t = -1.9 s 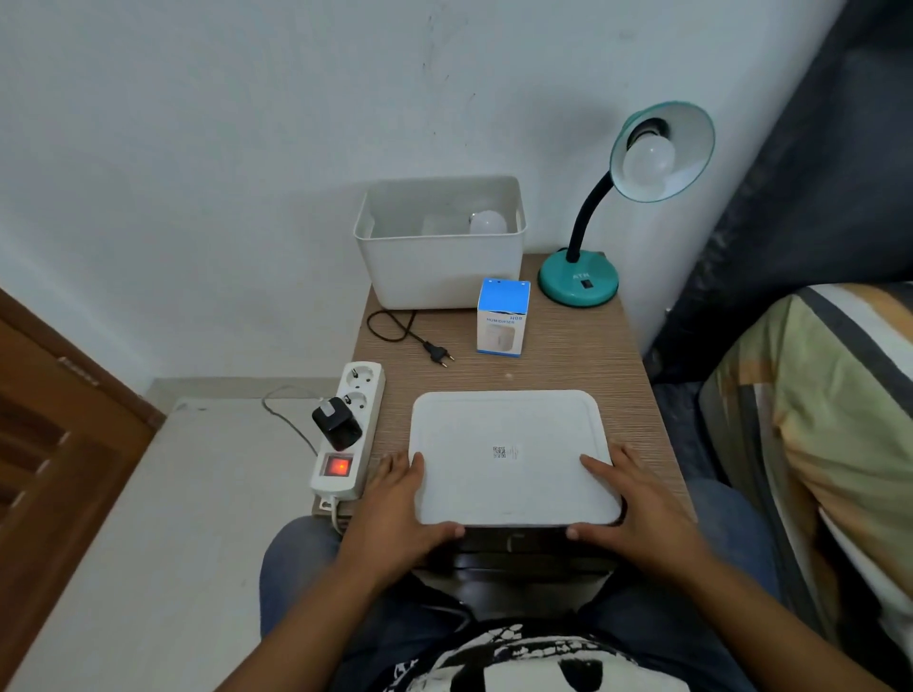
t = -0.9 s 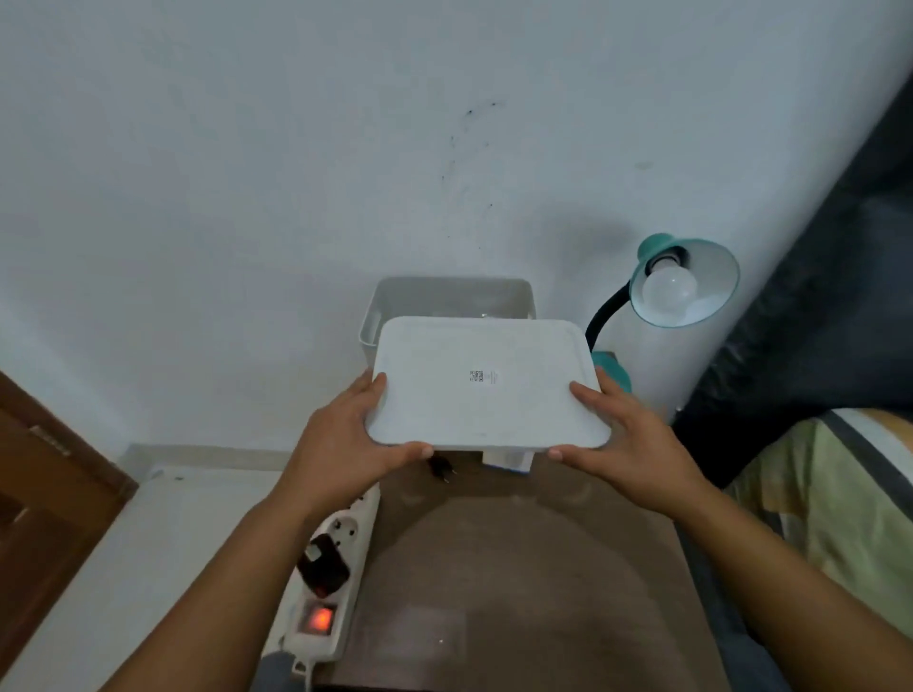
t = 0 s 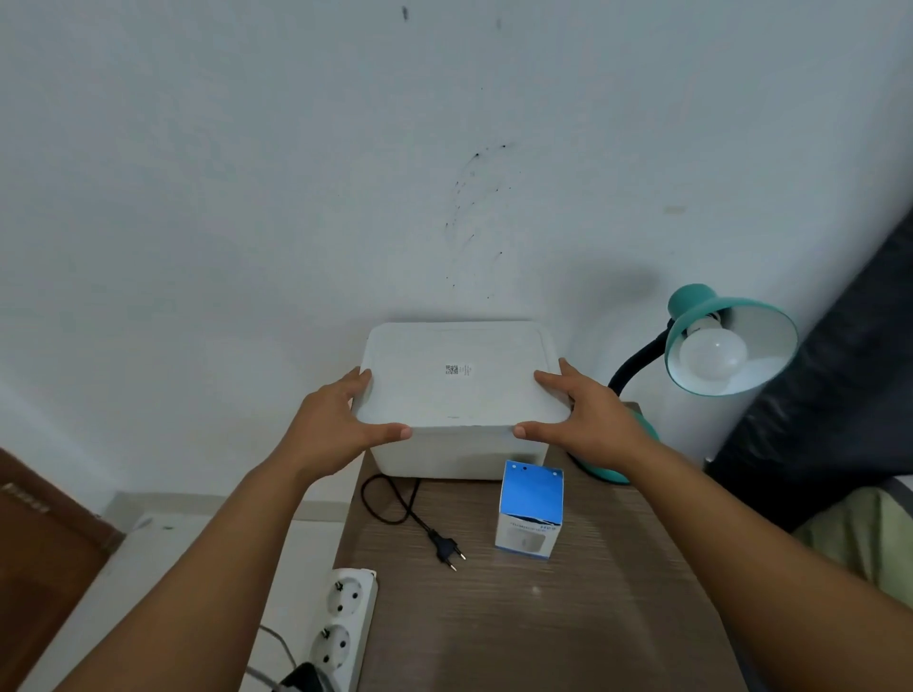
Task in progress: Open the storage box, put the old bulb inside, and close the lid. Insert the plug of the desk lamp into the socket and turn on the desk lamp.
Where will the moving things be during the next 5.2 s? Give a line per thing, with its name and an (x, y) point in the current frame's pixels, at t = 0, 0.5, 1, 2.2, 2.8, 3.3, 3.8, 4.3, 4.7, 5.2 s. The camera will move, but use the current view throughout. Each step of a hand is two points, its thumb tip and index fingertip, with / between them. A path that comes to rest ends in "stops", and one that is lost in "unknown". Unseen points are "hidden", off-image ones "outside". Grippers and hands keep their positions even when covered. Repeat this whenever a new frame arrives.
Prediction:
black lamp plug: (447, 549) (447, 549) (447, 549) (448, 544) (416, 566) (356, 579) (345, 592) stops
left hand: (412, 431)/(368, 364) (404, 427)/(362, 367) (401, 424)/(378, 395) (323, 637)/(345, 573) (326, 634)/(339, 569) (328, 631)/(339, 572) (328, 631)/(339, 574) (329, 630)/(341, 577) (331, 628)/(341, 570) (328, 634)/(334, 570)
right hand: (515, 431)/(538, 368) (508, 426)/(532, 364) (511, 423)/(537, 361) (432, 556)/(432, 534) (406, 578)/(401, 560) (355, 587)/(350, 576) (345, 595)/(333, 587) (317, 611)/(329, 592) (325, 594)/(334, 595) (330, 608)/(331, 583)

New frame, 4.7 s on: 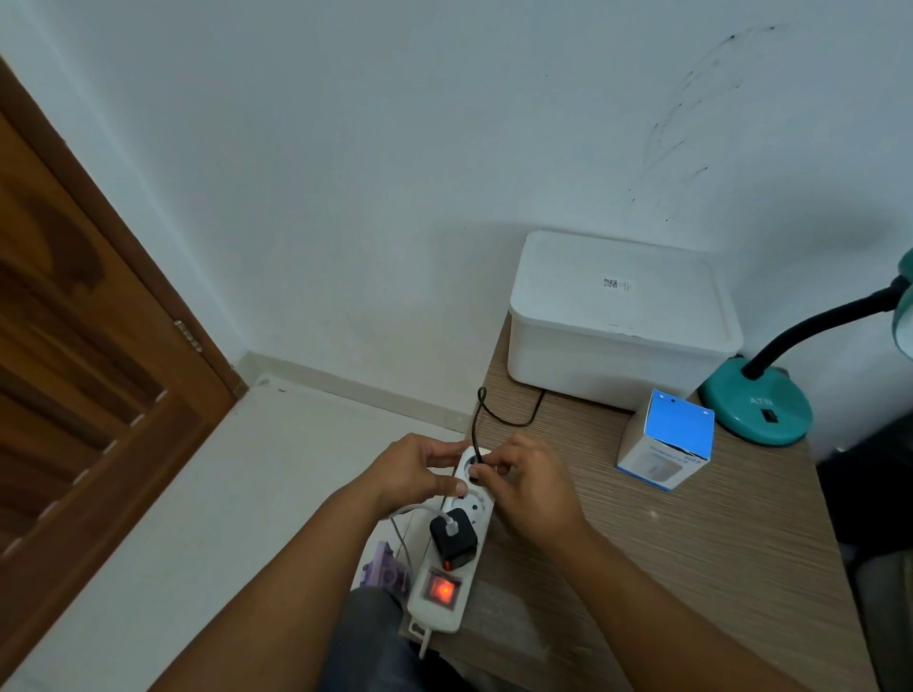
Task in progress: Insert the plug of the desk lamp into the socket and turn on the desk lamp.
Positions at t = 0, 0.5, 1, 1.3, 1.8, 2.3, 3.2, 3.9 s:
left hand: (469, 491)/(477, 448) (465, 495)/(469, 447) (469, 435)/(463, 396) (624, 506)/(619, 465) (762, 538)/(746, 479) (797, 482)/(761, 408) (793, 491)/(751, 405) (796, 484)/(751, 408)
right hand: (472, 461)/(476, 465) (477, 474)/(474, 455) (569, 531)/(571, 488) (681, 566)/(687, 529) (810, 549)/(817, 512) (786, 470)/(800, 433) (775, 444)/(777, 412) (779, 444)/(777, 417)

